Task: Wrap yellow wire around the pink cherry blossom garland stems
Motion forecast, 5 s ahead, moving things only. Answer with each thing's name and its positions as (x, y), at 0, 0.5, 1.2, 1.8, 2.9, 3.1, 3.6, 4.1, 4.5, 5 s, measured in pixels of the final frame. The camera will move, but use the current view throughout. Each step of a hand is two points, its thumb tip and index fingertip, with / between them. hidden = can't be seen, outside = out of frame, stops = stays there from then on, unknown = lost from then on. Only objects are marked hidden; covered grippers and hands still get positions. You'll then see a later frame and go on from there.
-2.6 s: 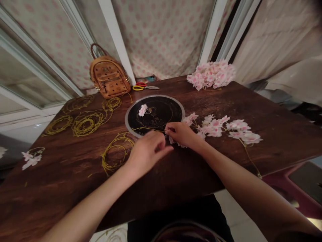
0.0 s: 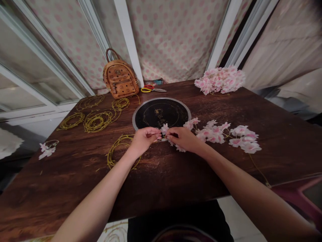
small pink blossom sprig: (164, 129) (153, 124) (155, 125) (156, 126) stops

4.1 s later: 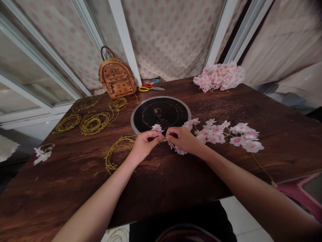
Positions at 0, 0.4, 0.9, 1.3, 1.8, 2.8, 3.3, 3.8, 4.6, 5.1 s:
small pink blossom sprig: (157, 128) (157, 129) (157, 128) (156, 127) (152, 124) (155, 126) (153, 125) (155, 127) stops
right hand: (168, 137)/(168, 141) (168, 137)/(169, 142) (167, 138)/(168, 142) (170, 136)/(167, 140) (172, 137)/(167, 135) (167, 138)/(165, 132) (171, 135)/(165, 134) (168, 135)/(167, 138) stops

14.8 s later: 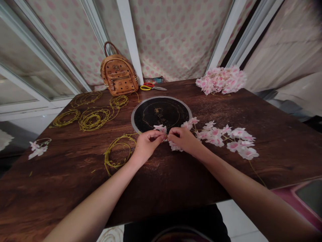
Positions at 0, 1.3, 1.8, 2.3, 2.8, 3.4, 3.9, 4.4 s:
left hand: (165, 137)/(166, 136) (165, 137)/(165, 136) (165, 138)/(166, 137) (164, 135)/(165, 134) (165, 136)/(165, 136) (164, 137)/(165, 137) (164, 138)/(165, 137) (159, 136)/(159, 136)
right hand: (170, 136)/(171, 141) (169, 137)/(169, 141) (169, 137)/(170, 143) (168, 136)/(169, 140) (168, 136)/(168, 141) (169, 137)/(168, 142) (168, 137)/(167, 142) (178, 138)/(171, 138)

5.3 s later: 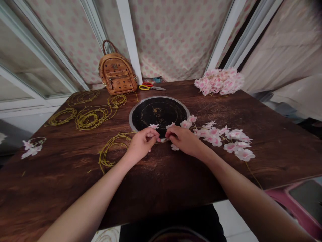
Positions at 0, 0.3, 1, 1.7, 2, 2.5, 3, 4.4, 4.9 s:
pink cherry blossom garland: (209, 134) (209, 134) (203, 130) stops
small pink blossom sprig: (153, 127) (156, 127) (145, 122) (148, 122) (149, 123) (153, 125) (151, 124) (155, 127) (155, 127)
left hand: (159, 137)/(159, 137) (159, 139)/(160, 139) (152, 129)/(151, 132) (154, 131)/(154, 132) (155, 132)/(155, 132) (159, 134)/(159, 135) (158, 132)/(157, 133) (162, 135)/(163, 137) (162, 135)/(163, 137)
right hand: (173, 136)/(168, 139) (179, 134)/(171, 135) (182, 136)/(178, 144) (176, 129)/(174, 125) (175, 133)/(172, 126) (165, 139)/(162, 138) (166, 137)/(165, 140) (167, 137)/(168, 142) (167, 138)/(168, 143)

